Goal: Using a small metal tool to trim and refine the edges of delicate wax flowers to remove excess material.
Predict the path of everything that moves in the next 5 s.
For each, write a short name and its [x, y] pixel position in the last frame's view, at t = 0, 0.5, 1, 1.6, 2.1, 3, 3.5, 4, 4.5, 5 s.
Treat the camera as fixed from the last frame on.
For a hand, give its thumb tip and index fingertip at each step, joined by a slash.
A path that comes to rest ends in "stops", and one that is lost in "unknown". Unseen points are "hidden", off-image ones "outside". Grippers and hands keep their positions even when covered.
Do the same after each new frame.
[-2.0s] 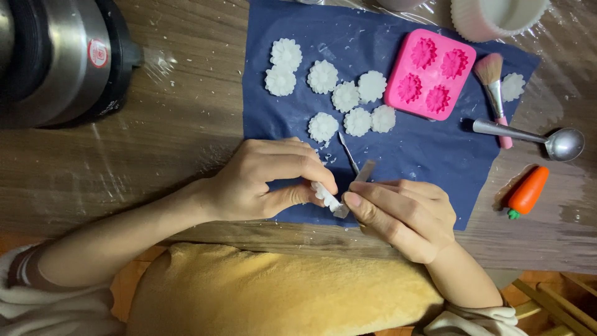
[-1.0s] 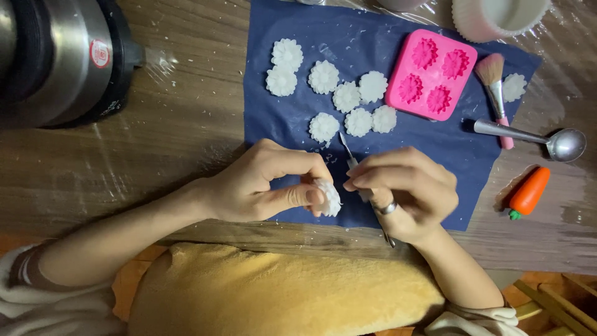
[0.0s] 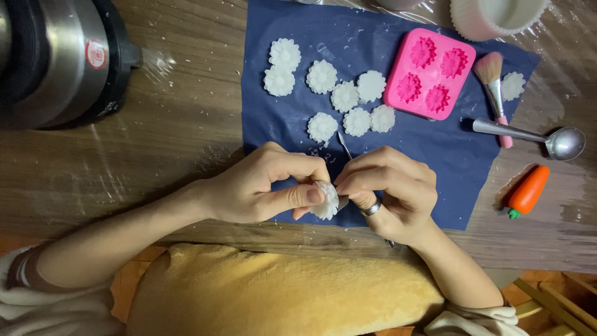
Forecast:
white wax flower: [326, 200] [326, 198] [326, 199] [326, 186] [322, 190] [322, 195] [322, 196] [323, 203] [322, 203] [329, 197]
flat metal blade: [343, 201] [342, 203] [340, 204] [353, 192] [357, 187] [358, 187] [356, 187] [350, 188] stops
left hand: [326, 196]/[316, 209] [328, 194]/[321, 208] [328, 194]/[327, 200] [325, 186]/[323, 186] [325, 193]/[323, 184] [324, 198]/[322, 187] [324, 201]/[325, 191] [326, 206]/[329, 197] [328, 208]/[329, 202] [330, 208]/[334, 194]
right hand: [351, 189]/[343, 189] [355, 190]/[339, 191] [362, 187]/[338, 195] [357, 195]/[353, 189] [351, 200]/[354, 186] [358, 201]/[354, 190] [356, 199]/[351, 191] [358, 209]/[345, 194] [360, 211]/[339, 196] [357, 195]/[343, 191]

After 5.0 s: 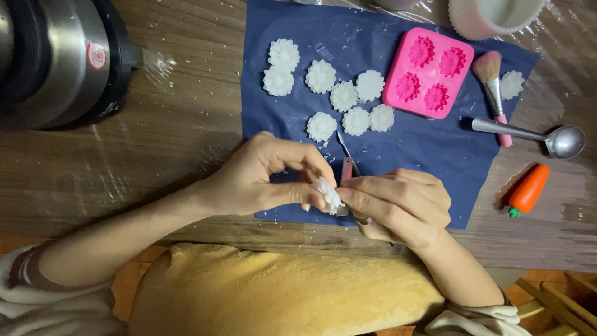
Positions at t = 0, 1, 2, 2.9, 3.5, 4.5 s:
flat metal blade: [345, 186] [345, 196] [340, 199] [352, 185] [349, 186] [355, 182]
left hand: [329, 207]/[332, 192] [327, 194]/[326, 200] [326, 191]/[325, 189] [329, 198]/[330, 185] [328, 203]/[331, 196] [328, 193]/[329, 186]
right hand: [355, 194]/[342, 190] [353, 186]/[343, 185] [348, 190]/[337, 187] [349, 198]/[352, 187] [352, 199]/[348, 195] [364, 199]/[357, 187]

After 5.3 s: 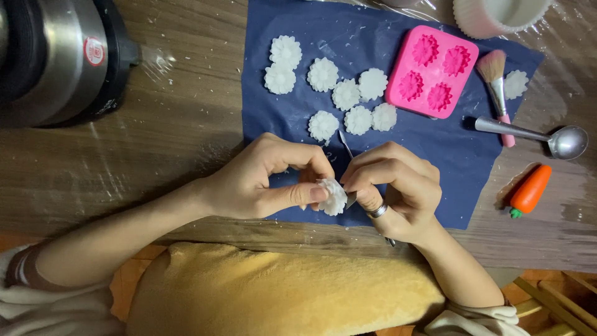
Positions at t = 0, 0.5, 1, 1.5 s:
white wax flower: [333, 197] [329, 197] [329, 195] [324, 186]
flat metal blade: [351, 197] [344, 202] [342, 200] [354, 180]
left hand: [331, 195]/[329, 202] [332, 196]/[330, 204] [333, 200]/[331, 194] [328, 192]/[323, 181]
right hand: [359, 186]/[351, 186] [352, 189]/[343, 189] [346, 196]/[338, 193] [355, 192]/[357, 182]

